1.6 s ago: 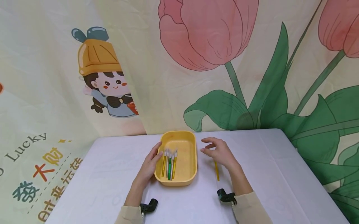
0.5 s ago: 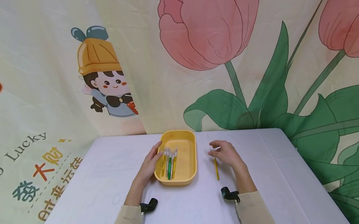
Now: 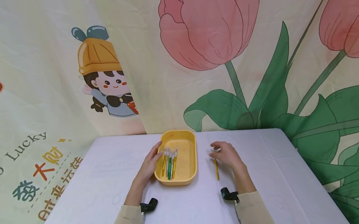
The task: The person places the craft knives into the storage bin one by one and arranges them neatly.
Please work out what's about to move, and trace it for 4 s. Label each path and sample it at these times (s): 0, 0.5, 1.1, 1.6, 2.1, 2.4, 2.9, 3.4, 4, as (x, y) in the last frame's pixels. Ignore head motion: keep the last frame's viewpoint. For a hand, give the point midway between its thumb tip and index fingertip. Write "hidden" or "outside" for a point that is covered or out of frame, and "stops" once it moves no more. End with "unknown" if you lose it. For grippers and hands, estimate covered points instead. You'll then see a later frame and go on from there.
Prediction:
right hand: (201, 149) (201, 152) (201, 156) (203, 156) (203, 155) (203, 155) (203, 155) (205, 157) (201, 153)

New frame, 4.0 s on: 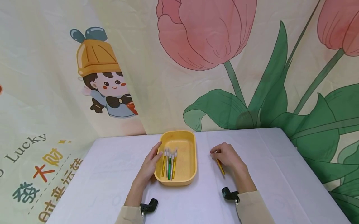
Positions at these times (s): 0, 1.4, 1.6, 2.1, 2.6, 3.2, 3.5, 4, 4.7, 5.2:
gold craft knife: (219, 162) (207, 145) (205, 144) (201, 143) (197, 143) (194, 143) (192, 145) (189, 147) (186, 148) (185, 150)
right hand: (201, 153) (194, 144) (192, 144) (189, 144) (184, 146) (182, 147) (180, 147) (176, 148) (174, 150) (173, 151)

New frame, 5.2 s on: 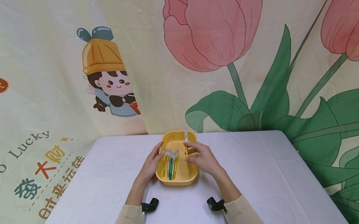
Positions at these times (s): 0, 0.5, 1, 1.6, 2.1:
gold craft knife: (187, 150) (183, 156) (180, 160) (179, 164) (177, 166)
right hand: (175, 151) (171, 156) (168, 159) (168, 163) (166, 166)

